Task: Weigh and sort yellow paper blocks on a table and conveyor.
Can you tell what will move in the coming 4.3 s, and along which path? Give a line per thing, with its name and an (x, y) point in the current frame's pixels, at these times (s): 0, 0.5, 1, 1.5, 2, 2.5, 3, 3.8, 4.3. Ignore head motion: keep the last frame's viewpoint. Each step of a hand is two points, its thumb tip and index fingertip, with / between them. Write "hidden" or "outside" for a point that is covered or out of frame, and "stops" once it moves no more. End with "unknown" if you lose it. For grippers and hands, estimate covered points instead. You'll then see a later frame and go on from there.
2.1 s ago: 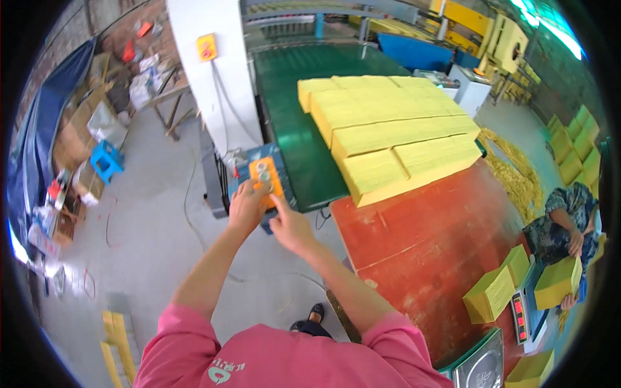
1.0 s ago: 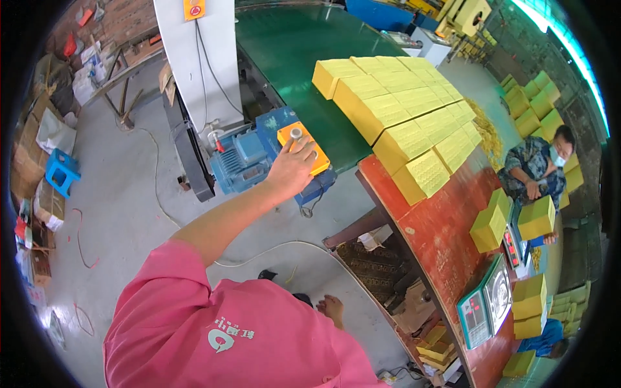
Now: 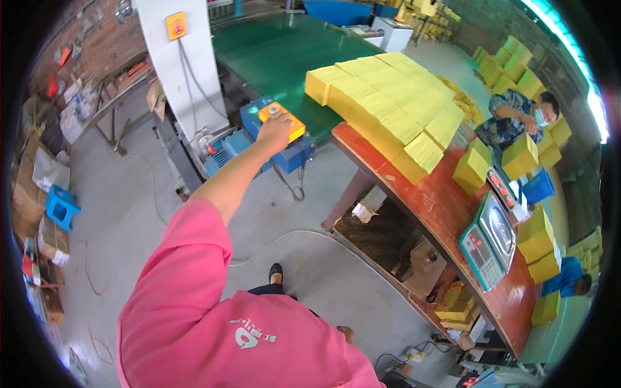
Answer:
yellow paper block: (419, 158) (419, 158) (419, 158) (428, 186) (419, 205) (418, 201) (427, 202) (484, 223) (518, 238)
left hand: (287, 135)/(292, 125) (287, 138)/(291, 123) (349, 126)/(350, 105) (451, 185)/(453, 171) (439, 211)/(451, 191) (423, 224)/(444, 209) (445, 214)/(450, 190) (482, 203)/(487, 211) (507, 221)/(507, 234)
right hand: (333, 331)/(334, 329) (332, 334)/(332, 335) (376, 294)/(372, 291) (414, 237)/(408, 232) (458, 214)/(458, 209) (449, 188)/(441, 186) (457, 198)/(448, 198) (499, 250)/(498, 238) (527, 245)/(531, 236)

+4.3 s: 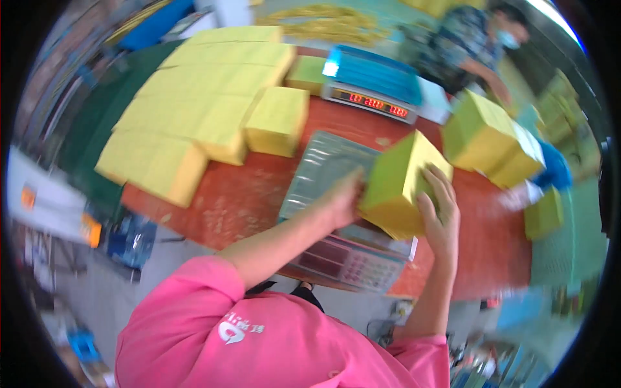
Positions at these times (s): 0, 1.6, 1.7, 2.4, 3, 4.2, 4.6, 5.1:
yellow paper block: (403, 186) (389, 198) (389, 198) (389, 198) (389, 198) (379, 192) (375, 181) (375, 181)
yellow paper block: (225, 131) (231, 237) (231, 236) (221, 258) (430, 153) (409, 132) (401, 124) (401, 124)
left hand: (365, 166)/(384, 181) (201, 277)/(204, 261) (197, 277)/(202, 265) (201, 263)/(209, 235) (403, 111)/(416, 121) (378, 128)/(383, 125) (308, 125)/(324, 122) (238, 213)/(250, 218)
right hand: (423, 197)/(430, 173) (227, 220)/(230, 209) (229, 222)/(233, 211) (243, 262)/(259, 255) (469, 177)/(449, 173) (432, 152)/(421, 139) (440, 176)/(437, 164) (422, 271)/(419, 260)

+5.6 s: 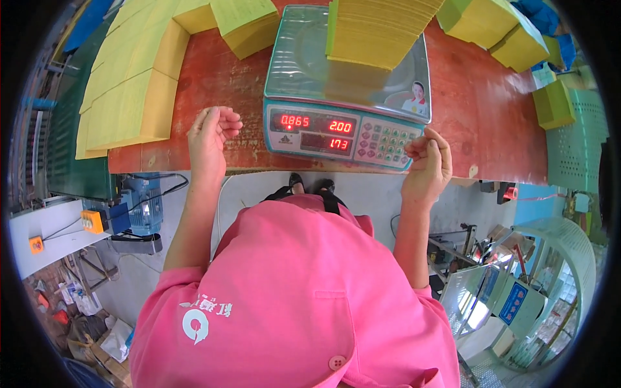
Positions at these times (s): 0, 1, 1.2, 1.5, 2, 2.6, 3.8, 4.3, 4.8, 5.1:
short yellow paper block: (245, 25) (242, 16) (255, 6) (257, 13) stops
left hand: (213, 109)/(227, 111) (233, 21)/(228, 20) (252, 10)/(254, 4) (204, 15)/(201, 5) (195, 11)/(197, 3) (197, 10)/(193, 11) outside outside outside outside
right hand: (433, 143)/(427, 130) (352, 138)/(341, 133) (319, 129)/(308, 123) (282, 117)/(271, 110) (253, 128)/(246, 122) (263, 141)/(255, 136) outside outside outside (485, 15)/(478, 1)

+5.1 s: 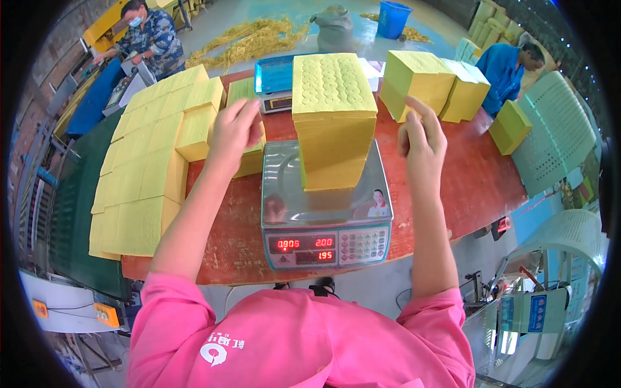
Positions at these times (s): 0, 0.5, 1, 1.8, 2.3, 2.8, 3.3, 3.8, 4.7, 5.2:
yellow paper block: (332, 170) (332, 170) (332, 170) (332, 170) (332, 170) (332, 170) (332, 170) (332, 170) (329, 185) (351, 184)
yellow paper block: (334, 128) (334, 128) (334, 128) (334, 128) (334, 128) (334, 128) (334, 128) (334, 128) (323, 136) (337, 147)
sheaf of yellow paper: (333, 85) (333, 85) (333, 85) (333, 85) (333, 85) (333, 85) (333, 85) (333, 92) (333, 103) (342, 125)
few yellow paper sheets: hidden hidden hidden (338, 76) (334, 79) (274, 205) (198, 124) (199, 119) hidden hidden
left hand: (257, 103)/(259, 121) (196, 225)/(204, 233) (213, 226)/(221, 232) (331, 105)/(329, 93) (310, 107)/(314, 102) (235, 215)/(245, 193) (181, 126)/(184, 121) (186, 124)/(188, 107) (313, 97)/(317, 110) (333, 113)/(337, 126)
right hand: (408, 116)/(402, 103) (400, 180)/(392, 164) (399, 189)/(393, 175) (385, 204)/(378, 195) (382, 203)/(373, 196) (292, 227)/(285, 205) (261, 217)/(263, 195) (248, 251)/(246, 238) (367, 163)/(362, 146) (381, 185)/(372, 177)

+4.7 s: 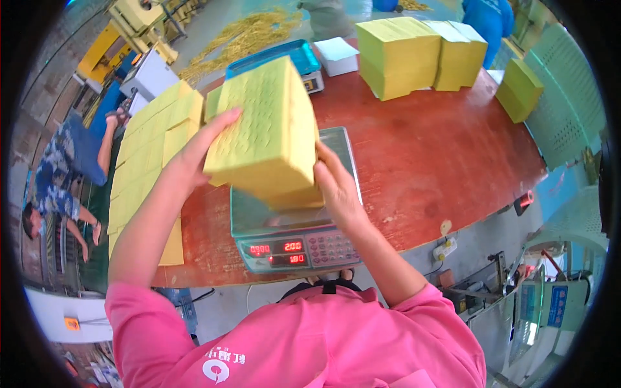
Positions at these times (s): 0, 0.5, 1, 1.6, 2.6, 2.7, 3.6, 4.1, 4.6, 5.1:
yellow paper block: (289, 192) (322, 185) (441, 158) (489, 119) hidden hidden hidden hidden hidden hidden
yellow paper block: (267, 145) (286, 151) (400, 125) (477, 91) hidden hidden hidden hidden hidden hidden
sheaf of yellow paper: (250, 116) (273, 134) (422, 106) (494, 71) hidden hidden hidden hidden hidden hidden
yellow paper block: (177, 154) (177, 154) (177, 154) (177, 154) (177, 154) (177, 154) (192, 150) (195, 161) (205, 256) (216, 267)
left hand: (236, 113)/(254, 120) (260, 124)/(280, 131) (409, 97)/(408, 111) (491, 71)/(479, 83) (369, 103)/(364, 108) (285, 130)/(284, 131) (186, 138)/(185, 135) (187, 145)/(187, 141) (199, 245)/(191, 231) (206, 266)/(181, 253)
right hand: (317, 167)/(316, 146) (351, 183)/(345, 173) (457, 152)/(446, 144) (505, 116)/(503, 113) (480, 124)/(477, 119) (456, 115)/(451, 107) (238, 254)/(232, 253) (234, 263)/(229, 262) (259, 303)/(257, 303) (246, 287)/(239, 292)

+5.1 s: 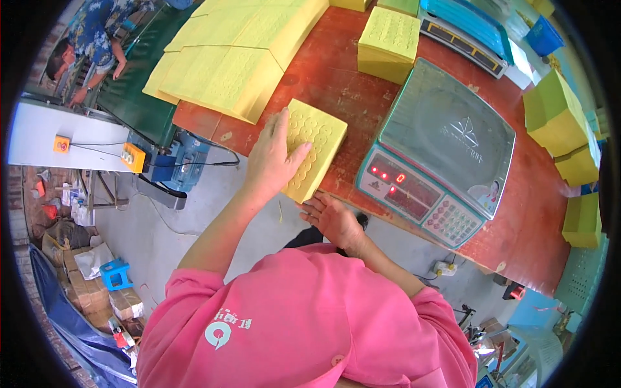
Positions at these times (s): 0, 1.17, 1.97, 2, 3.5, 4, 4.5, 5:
yellow paper block: (310, 150) (302, 143) (493, 150) (495, 150) (489, 147) stops
yellow paper block: outside outside outside outside (326, 61) (300, 164) stops
left hand: (307, 145)/(282, 109) (271, 135)/(291, 124) (471, 120)/(477, 132) (469, 119)/(472, 132) (347, 38)/(335, 30) (320, 209)/(339, 181) (264, 190)/(296, 183) (260, 178)/(278, 164)
right hand: (326, 193)/(306, 190) (332, 162)/(340, 142) (509, 158)/(516, 139) (509, 158)/(516, 139) (313, 152)/(311, 143) (296, 134)/(293, 110) (307, 164)/(329, 152) (340, 189)/(363, 160)

